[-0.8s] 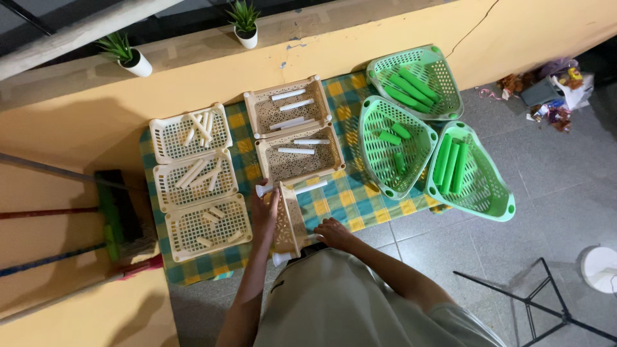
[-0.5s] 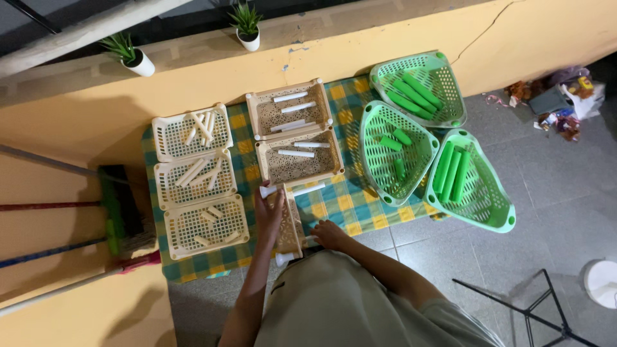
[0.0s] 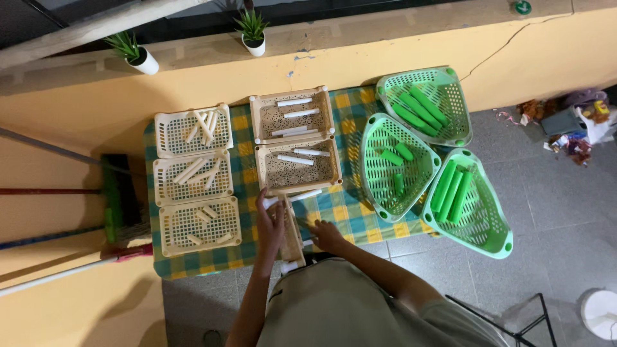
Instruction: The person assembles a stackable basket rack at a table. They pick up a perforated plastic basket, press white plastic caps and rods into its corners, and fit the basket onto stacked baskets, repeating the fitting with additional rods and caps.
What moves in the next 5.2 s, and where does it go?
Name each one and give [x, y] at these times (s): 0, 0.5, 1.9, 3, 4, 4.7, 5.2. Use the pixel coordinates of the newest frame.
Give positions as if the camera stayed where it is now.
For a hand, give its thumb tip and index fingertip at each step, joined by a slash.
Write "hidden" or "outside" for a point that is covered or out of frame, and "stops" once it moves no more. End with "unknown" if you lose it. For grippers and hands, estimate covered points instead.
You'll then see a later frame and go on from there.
white plastic rod: [295, 160] [292, 160] [315, 190] [307, 189] [300, 192] [295, 195] [300, 197]
left hand: [279, 203]/[265, 189] [277, 210]/[263, 195] [270, 194]/[254, 181] [290, 196]/[279, 186] [292, 200]/[280, 190] [291, 201]/[260, 181] [296, 205]/[275, 185]
right hand: [309, 238]/[308, 230] [304, 174]/[305, 161] [342, 189]/[334, 186] [322, 189]/[318, 178] [299, 195]/[309, 185] [297, 197]/[300, 185] [300, 202]/[311, 192]

